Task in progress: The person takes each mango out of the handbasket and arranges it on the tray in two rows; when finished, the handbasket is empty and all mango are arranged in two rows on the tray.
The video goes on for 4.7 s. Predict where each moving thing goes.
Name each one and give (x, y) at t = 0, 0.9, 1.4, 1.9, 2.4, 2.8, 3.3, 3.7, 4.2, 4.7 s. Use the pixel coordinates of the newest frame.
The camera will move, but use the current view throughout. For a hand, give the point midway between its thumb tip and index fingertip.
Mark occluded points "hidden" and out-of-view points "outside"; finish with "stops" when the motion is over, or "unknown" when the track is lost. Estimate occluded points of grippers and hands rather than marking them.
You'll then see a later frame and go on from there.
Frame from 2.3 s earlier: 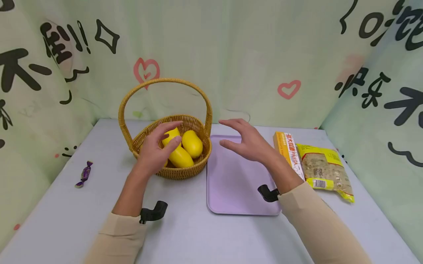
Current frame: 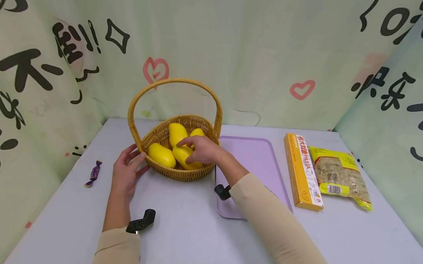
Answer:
yellow mango: (186, 157) (188, 154) (191, 149) (197, 142) (206, 138) (218, 142) (230, 142) (235, 140) (236, 143) (230, 150)
right hand: (188, 154) (191, 150) (194, 144) (200, 136) (210, 132) (223, 135) (236, 134) (242, 132) (243, 135) (237, 140)

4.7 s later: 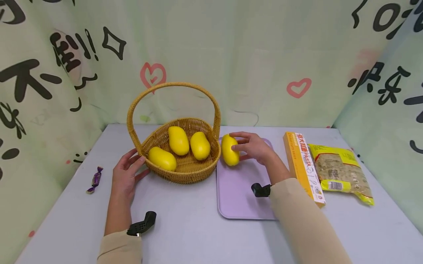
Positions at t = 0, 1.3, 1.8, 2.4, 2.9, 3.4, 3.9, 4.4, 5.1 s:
right hand: (236, 141) (238, 146) (236, 146) (236, 140) (230, 134) (217, 134) (201, 136) (198, 137) (198, 142)

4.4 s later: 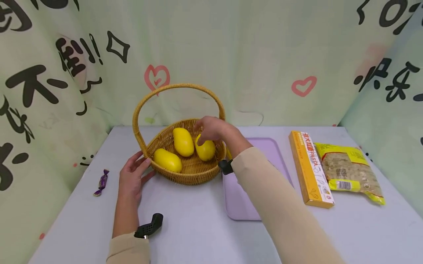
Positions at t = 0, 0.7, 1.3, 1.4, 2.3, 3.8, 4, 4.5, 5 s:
yellow mango: (205, 147) (204, 148) (202, 146) (201, 144) (201, 140) (221, 147) (226, 149) (237, 150) (251, 144)
right hand: (202, 138) (202, 143) (201, 142) (201, 140) (201, 136) (220, 145) (226, 147) (237, 148) (252, 141)

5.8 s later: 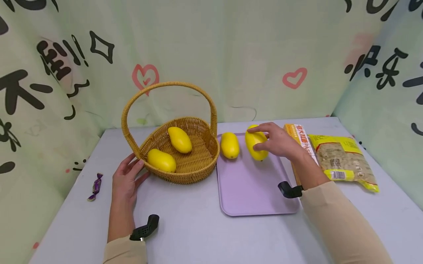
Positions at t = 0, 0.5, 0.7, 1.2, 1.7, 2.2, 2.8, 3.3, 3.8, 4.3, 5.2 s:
right hand: (255, 140) (254, 142) (254, 140) (253, 139) (253, 136) (247, 134) (233, 132) (213, 133) (195, 133) (189, 132) (181, 134)

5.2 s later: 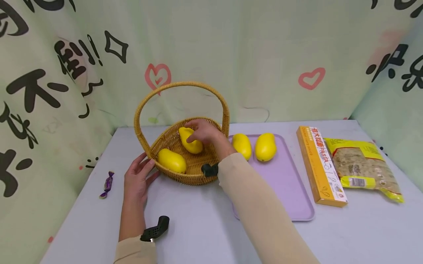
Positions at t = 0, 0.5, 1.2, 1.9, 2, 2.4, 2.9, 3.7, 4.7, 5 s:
yellow mango: (191, 140) (191, 141) (187, 133) (193, 132) (193, 133) (201, 138) (212, 144) (235, 153) (250, 183) (250, 185)
right hand: (192, 134) (193, 139) (190, 132) (196, 131) (197, 132) (203, 136) (214, 143) (236, 152) (249, 181) (249, 184)

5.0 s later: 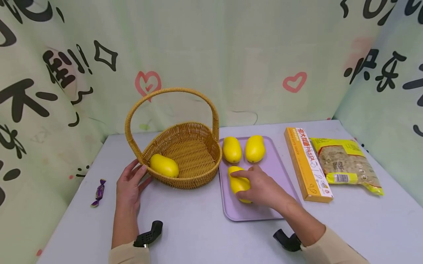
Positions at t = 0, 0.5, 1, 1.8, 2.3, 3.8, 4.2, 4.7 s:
right hand: (240, 184) (241, 183) (239, 182) (223, 165) (207, 155) (173, 150) (173, 148) (164, 154)

